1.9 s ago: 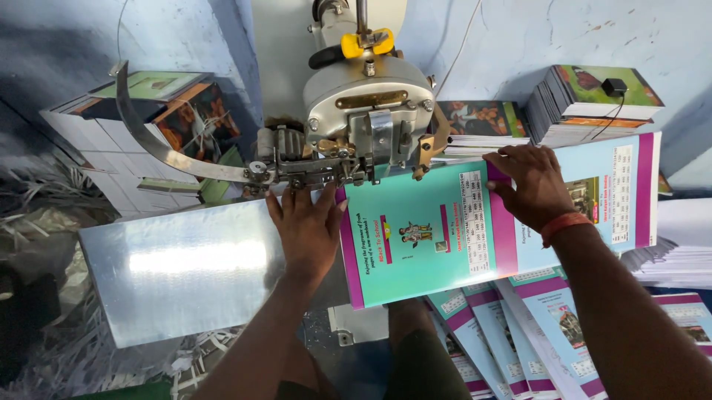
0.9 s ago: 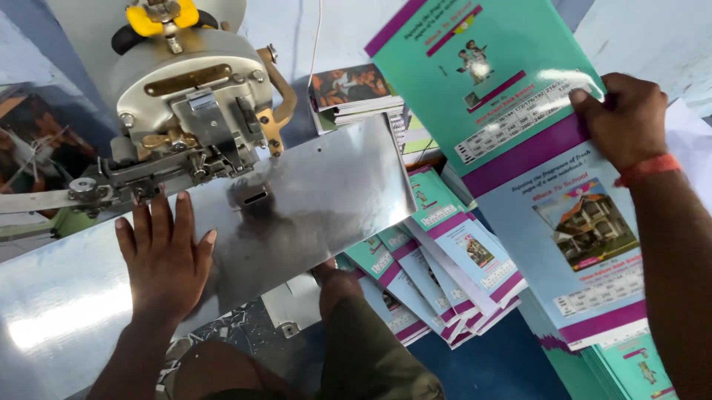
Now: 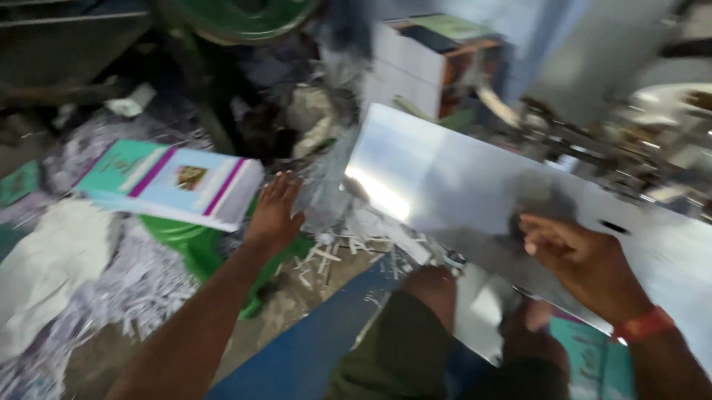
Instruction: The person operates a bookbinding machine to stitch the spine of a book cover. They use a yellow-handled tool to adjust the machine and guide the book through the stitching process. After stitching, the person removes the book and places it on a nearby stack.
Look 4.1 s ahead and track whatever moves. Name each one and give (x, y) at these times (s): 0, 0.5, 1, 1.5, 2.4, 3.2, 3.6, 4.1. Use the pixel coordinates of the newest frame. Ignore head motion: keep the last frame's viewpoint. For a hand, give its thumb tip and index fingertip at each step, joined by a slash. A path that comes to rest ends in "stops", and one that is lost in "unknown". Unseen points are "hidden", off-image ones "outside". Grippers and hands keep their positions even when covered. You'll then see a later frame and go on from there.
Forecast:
teal and blue booklet: (156, 176) (156, 176) (151, 176) (197, 195) (439, 236) (439, 235) (442, 229) (315, 168)
left hand: (306, 212)/(302, 172) (218, 215)/(191, 186) (221, 223)/(219, 216) (238, 198)/(242, 181) (443, 223)/(442, 189) (332, 190)/(327, 187) (335, 199)/(332, 202) (243, 146)/(237, 151)
right hand: (530, 246)/(528, 219) (454, 241)/(450, 214) (443, 243)/(441, 216) (343, 233)/(336, 191) (624, 308)/(628, 296) (634, 310)/(634, 305) (625, 297)/(622, 283) (480, 292)/(511, 231)

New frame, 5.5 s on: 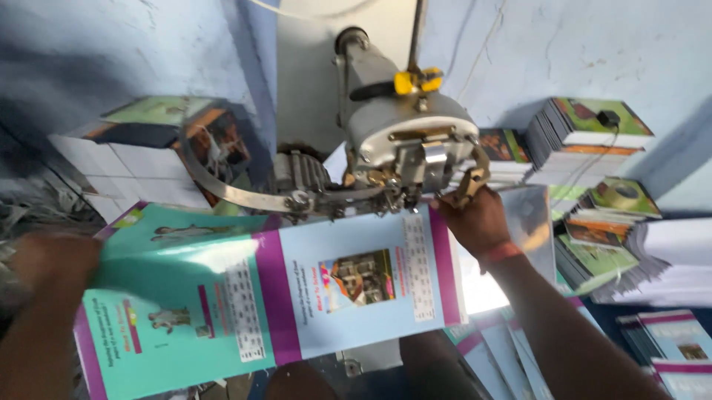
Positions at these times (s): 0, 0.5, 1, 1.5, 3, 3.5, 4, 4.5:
teal and blue booklet: (276, 294) (278, 295) (272, 296) (323, 286) (381, 275) (436, 264) (449, 261) (495, 249)
left hand: (117, 231)/(80, 241) (64, 246)/(58, 248) (56, 240)/(48, 243) (123, 244)/(118, 241) (196, 238)/(200, 232) (258, 237)/(256, 224) (269, 235)/(273, 224) (333, 240)/(323, 218)
right hand: (436, 203)/(441, 195) (431, 205)/(441, 200) (425, 206)/(424, 199) (467, 195)/(471, 191) (493, 208)/(487, 192) (436, 232)/(438, 198) (449, 231)/(456, 203) (492, 221)/(494, 190)

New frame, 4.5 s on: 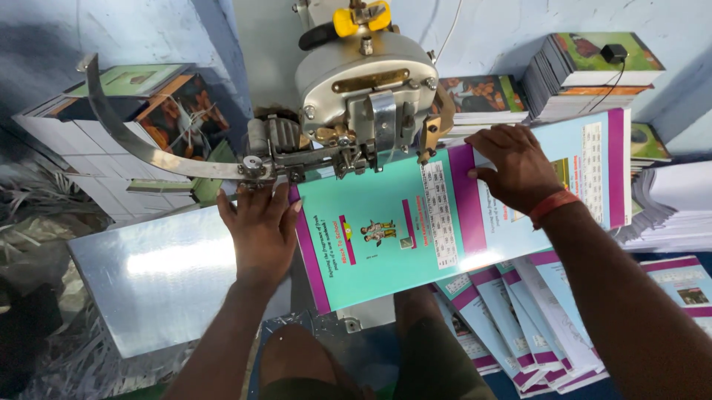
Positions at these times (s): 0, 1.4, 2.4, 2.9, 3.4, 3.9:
teal and blue booklet: (467, 206) (669, 200) hidden hidden hidden hidden
left hand: (297, 206)/(285, 183) (331, 221)/(311, 185) outside outside outside outside
right hand: (469, 176)/(469, 142) outside (407, 255)/(396, 233) (368, 283)/(357, 267) (361, 304)/(347, 288) (398, 302)/(387, 287)

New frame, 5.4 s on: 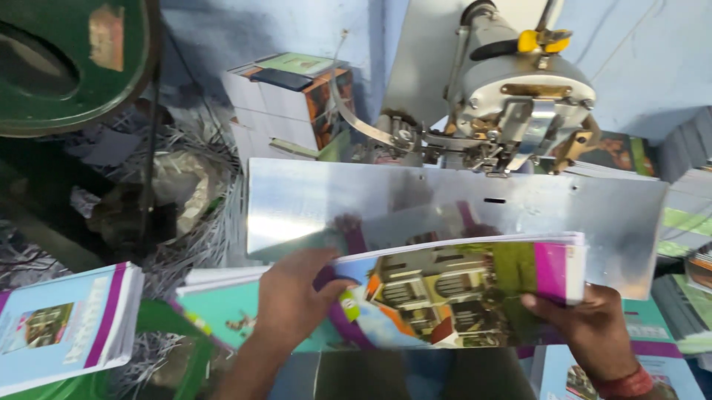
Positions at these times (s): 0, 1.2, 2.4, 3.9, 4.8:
teal and blue booklet: (350, 309) (377, 295) (208, 223) (363, 217) (421, 220)
left hand: (350, 288)/(335, 250) (244, 279)/(247, 280) unknown
right hand: (528, 302)/(526, 287) (556, 309)/(552, 308) (386, 221)/(382, 221) (517, 179)/(529, 182) (585, 179)/(592, 180)

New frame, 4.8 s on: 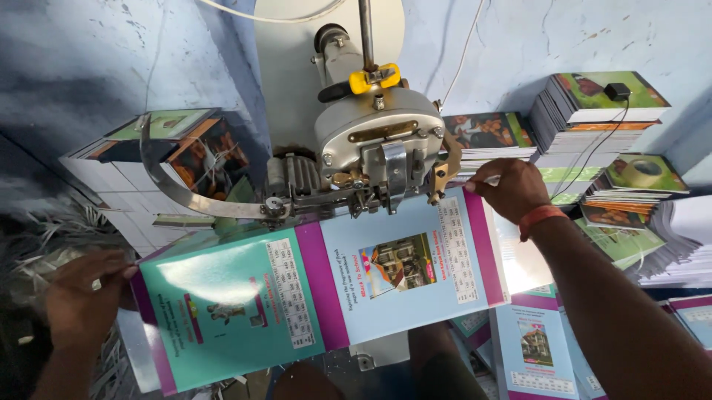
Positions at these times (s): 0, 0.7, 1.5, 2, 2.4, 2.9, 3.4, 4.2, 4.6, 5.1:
teal and blue booklet: (323, 287) (404, 264) (487, 241) (527, 235) (557, 232) (674, 255) hidden hidden hidden hidden
left hand: (138, 260)/(132, 254) (221, 245)/(218, 235) (316, 239)/(308, 224) (362, 237)/(348, 213) (356, 250)/(340, 214) (354, 254)/(337, 216) (276, 352)/(266, 313) outside outside outside
right hand: (471, 184)/(478, 181) (421, 220)/(426, 194) (474, 211)/(471, 183) (510, 201)/(509, 173) (520, 207)/(524, 171) outside (559, 208)/(560, 199) (339, 285)/(340, 270) unknown

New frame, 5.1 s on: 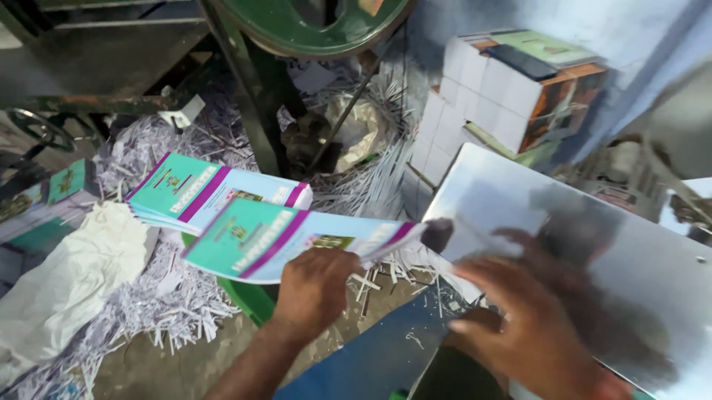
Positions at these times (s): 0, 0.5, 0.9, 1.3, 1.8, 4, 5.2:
teal and blue booklet: (276, 242) (501, 341) (560, 364) (563, 368) (546, 360) (570, 220) (631, 271)
left hand: (343, 270)/(353, 265) (515, 318)/(513, 273) (565, 350)/(571, 306) (582, 356)/(595, 321) (574, 364)/(588, 317) (406, 130)/(388, 124) (457, 111)/(454, 114)
right hand: (463, 327)/(467, 274) (632, 370)/(633, 342) outside outside outside outside outside

